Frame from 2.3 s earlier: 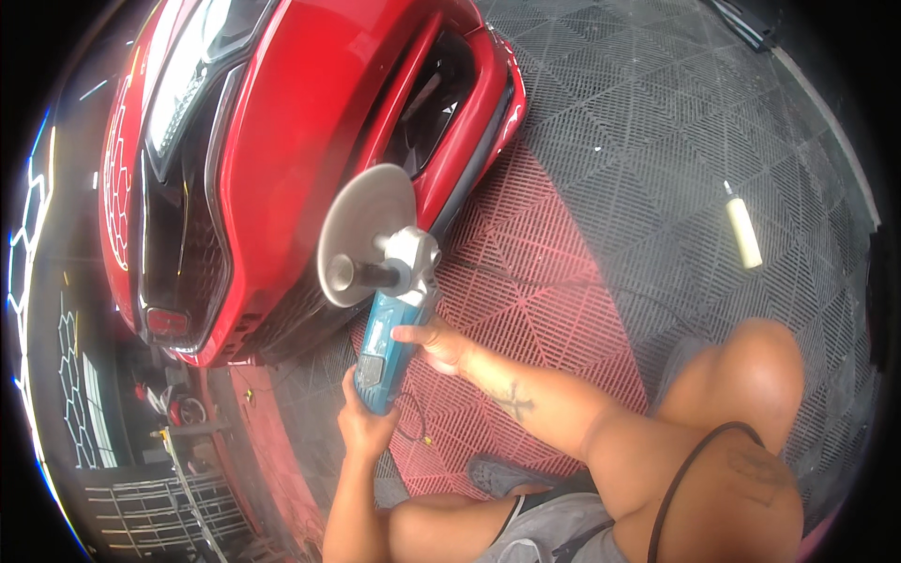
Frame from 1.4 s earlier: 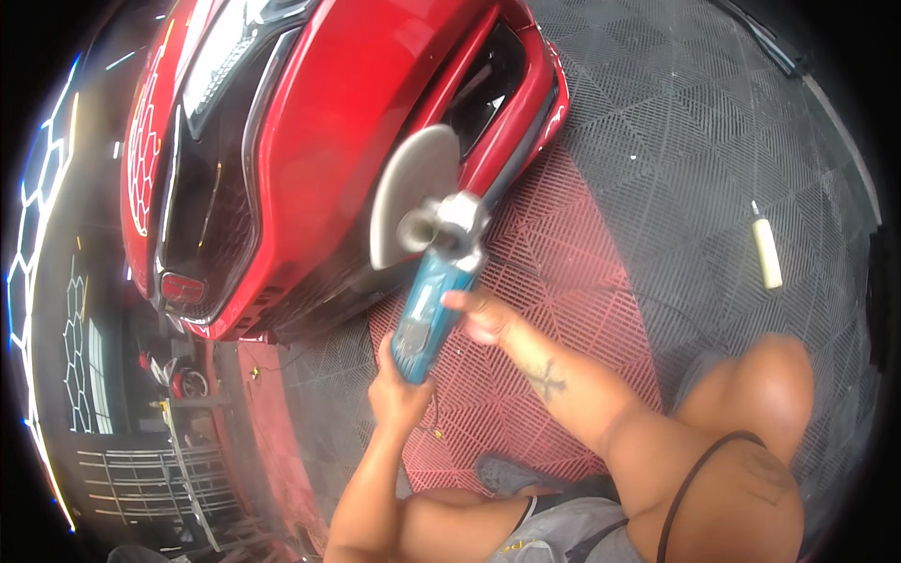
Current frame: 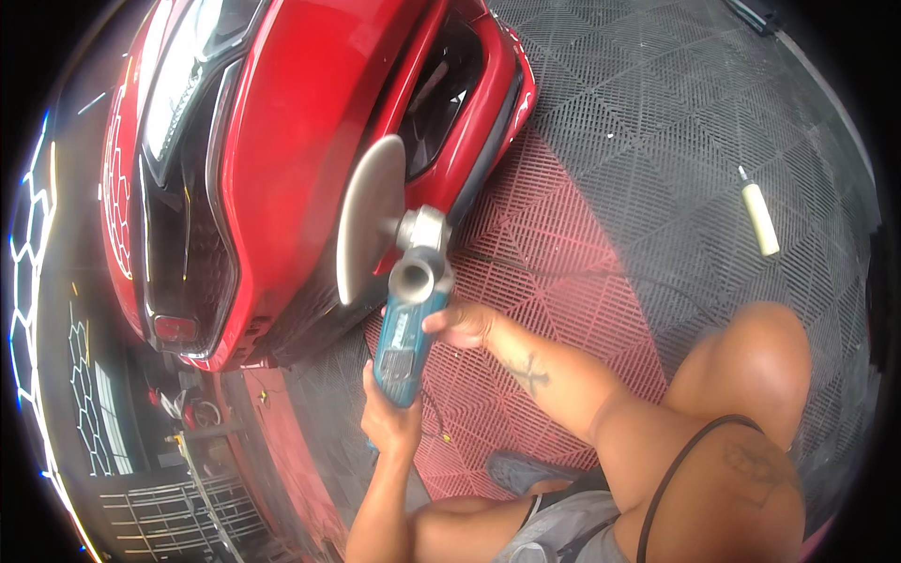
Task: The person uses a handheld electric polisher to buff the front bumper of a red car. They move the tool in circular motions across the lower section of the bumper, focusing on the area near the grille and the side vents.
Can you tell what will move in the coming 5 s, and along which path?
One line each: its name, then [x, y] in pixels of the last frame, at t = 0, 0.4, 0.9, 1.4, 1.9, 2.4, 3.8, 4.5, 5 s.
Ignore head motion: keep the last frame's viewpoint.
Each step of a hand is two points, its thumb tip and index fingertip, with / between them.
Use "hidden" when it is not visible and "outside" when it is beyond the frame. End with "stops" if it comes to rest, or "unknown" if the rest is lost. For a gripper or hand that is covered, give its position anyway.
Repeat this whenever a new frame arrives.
teal corded electric polisher: [415, 281] [402, 309] [416, 207] [380, 316] [524, 123] hidden hidden hidden hidden
left hand: [415, 389]/[364, 362] [410, 411]/[361, 382] [420, 341]/[366, 301] [397, 415]/[347, 386] [491, 398]/[400, 273] outside unknown
right hand: [424, 326]/[390, 308] [417, 354]/[390, 333] [419, 254]/[399, 226] [380, 373]/[366, 339] [572, 106]/[490, 93] unknown

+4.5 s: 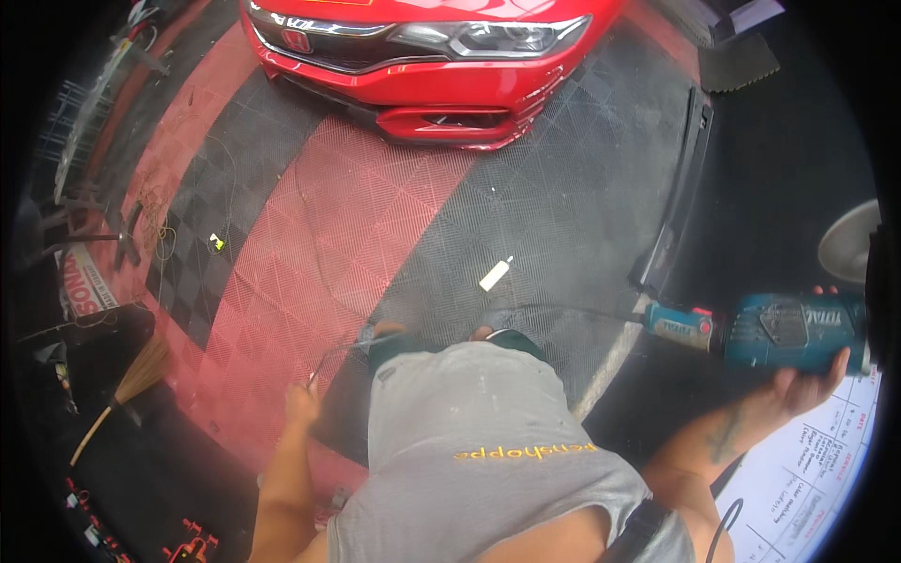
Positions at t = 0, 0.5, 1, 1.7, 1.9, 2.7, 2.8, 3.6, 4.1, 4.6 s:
teal corded electric polisher: [795, 329] [814, 288] [791, 161] [520, 172] [506, 176] [436, 159] [440, 159] [458, 149] [482, 146] [450, 144]
left hand: [315, 378]/[311, 387] [342, 324]/[334, 324] [384, 288]/[376, 285] [517, 196]/[500, 188] [506, 195]/[495, 199] [438, 177]/[438, 175] [439, 177]/[439, 175] [443, 163]/[440, 168] [465, 157]/[466, 161] [420, 148]/[424, 152]
right hand: [845, 352]/[842, 303] [857, 300]/[848, 268] [799, 154]/[800, 136] [537, 195]/[538, 169] [520, 193]/[523, 170] [462, 175]/[455, 151] [472, 173]/[464, 152] [482, 167]/[481, 159] [508, 162]/[509, 156] [476, 156]/[473, 148]

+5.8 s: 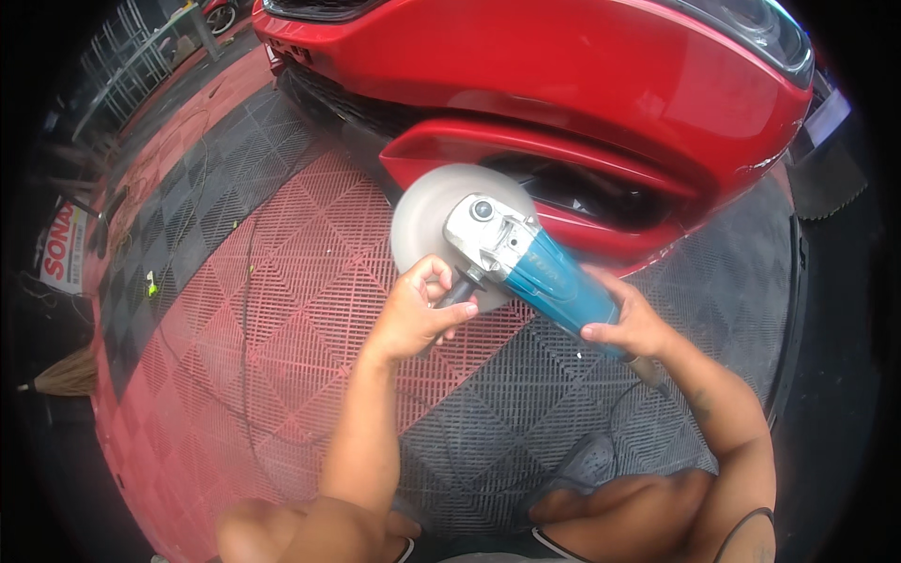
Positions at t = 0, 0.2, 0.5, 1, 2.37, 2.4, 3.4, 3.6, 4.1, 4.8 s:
teal corded electric polisher: [514, 256] [508, 260] [467, 254] [593, 309] [569, 335] [563, 333] [436, 279] [497, 299] [614, 340] [510, 306]
left hand: [473, 307]/[446, 287] [468, 311]/[438, 292] [412, 291]/[385, 274] [551, 359]/[531, 327] [552, 368]/[539, 362] [546, 367]/[533, 362] [425, 314]/[415, 308] [487, 335]/[479, 330] [603, 371]/[594, 366] [503, 342]/[494, 334]
right hand: [583, 336]/[575, 269] [577, 338]/[571, 273] [528, 334]/[528, 273] [622, 405]/[633, 331] [614, 406]/[614, 342] [610, 405]/[609, 340] [506, 346]/[497, 277] [572, 365]/[561, 293] [657, 391]/[661, 338] [574, 362]/[577, 309]

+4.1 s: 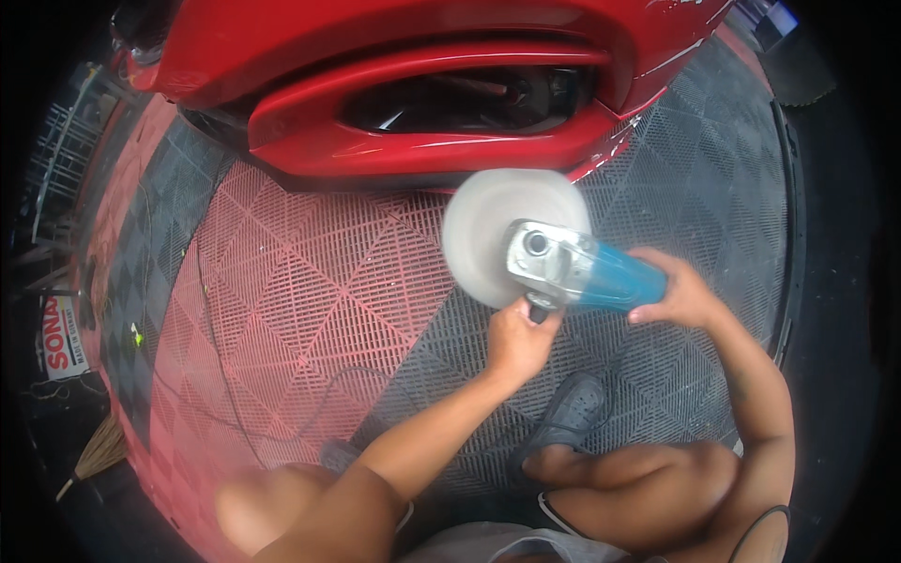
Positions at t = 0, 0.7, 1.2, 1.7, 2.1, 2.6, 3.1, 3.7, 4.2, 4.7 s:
teal corded electric polisher: [566, 267] [424, 257] [532, 261] [618, 260] [586, 254] [569, 259] [637, 252] [630, 241] [497, 219] [619, 224]
left hand: [559, 308]/[549, 303] [432, 297]/[423, 290] [527, 301]/[515, 297] [609, 299]/[597, 297] [573, 295]/[564, 290] [558, 298]/[548, 289] [605, 297]/[606, 284] [593, 292]/[587, 280] [458, 289]/[464, 288] [579, 291]/[576, 289]
right hand: [631, 325]/[628, 256] [506, 309]/[509, 241] [604, 315]/[598, 249] [671, 318]/[671, 252] [647, 308]/[648, 237] [638, 330]/[642, 254] [691, 355]/[714, 271] [687, 337]/[697, 265] [589, 291]/[576, 246] [701, 313]/[688, 263]

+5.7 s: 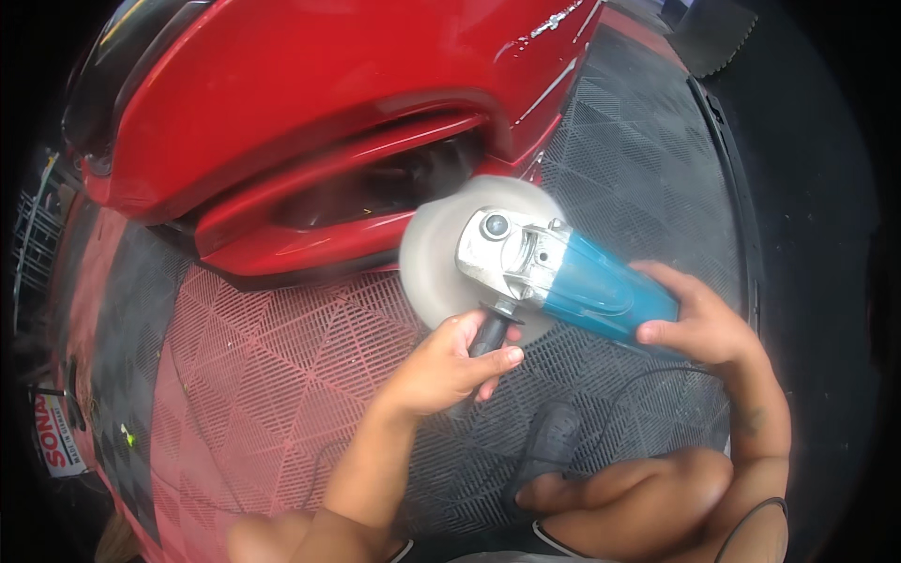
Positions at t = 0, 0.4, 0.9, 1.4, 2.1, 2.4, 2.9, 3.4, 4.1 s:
teal corded electric polisher: [543, 267] [554, 283] [494, 285] [352, 293] [447, 296] [302, 314] [426, 290] [281, 310] [291, 303]
left hand: [519, 352]/[512, 340] [546, 343]/[539, 331] [480, 359]/[469, 355] [336, 362]/[347, 356] [444, 365]/[429, 360] [306, 371]/[302, 368] [404, 358]/[400, 363] [295, 356]/[293, 357] [302, 339]/[299, 325]
right hand: [636, 339]/[624, 273] [644, 371]/[654, 269] [573, 345]/[558, 290] [452, 357]/[448, 284] [531, 366]/[517, 286] [396, 372]/[380, 299] [520, 379]/[510, 285] [363, 358]/[347, 276] [377, 346]/[320, 270]

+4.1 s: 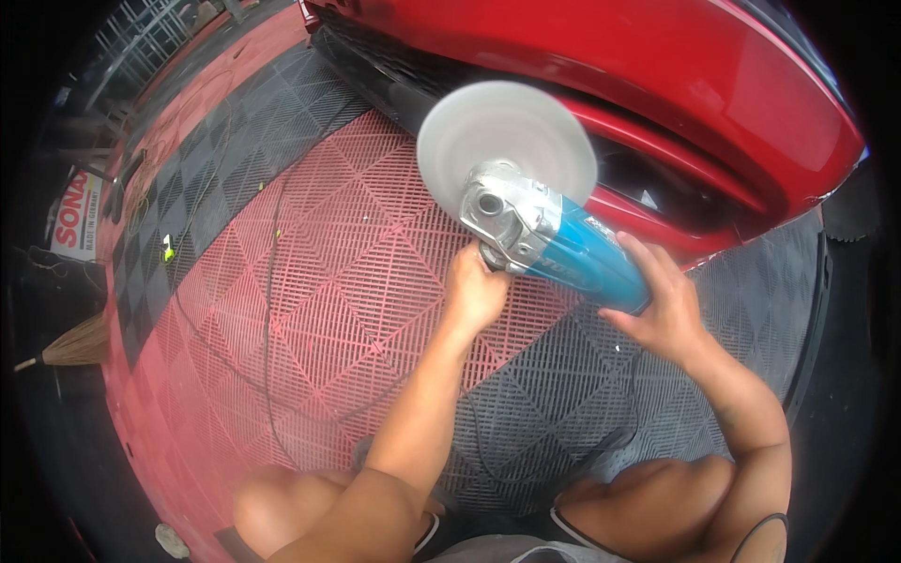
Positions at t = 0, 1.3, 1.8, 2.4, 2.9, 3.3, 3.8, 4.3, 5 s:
teal corded electric polisher: [535, 228] [569, 240] [481, 218] [531, 231] [498, 226] [496, 241] [668, 297] [560, 239] [718, 332]
left hand: [503, 263]/[507, 249] [542, 277]/[538, 267] [475, 249]/[471, 243] [512, 264]/[504, 257] [472, 258]/[470, 253] [468, 278]/[463, 273] [621, 331]/[593, 324] [507, 275]/[481, 260] [688, 367]/[670, 373]
right hand: [608, 316]/[620, 229] [638, 326]/[645, 243] [563, 293]/[558, 209] [603, 313]/[606, 229] [564, 317]/[574, 235] [566, 328]/[575, 247] [691, 400]/[700, 333] [613, 346]/[614, 275] [741, 428]/[747, 365]

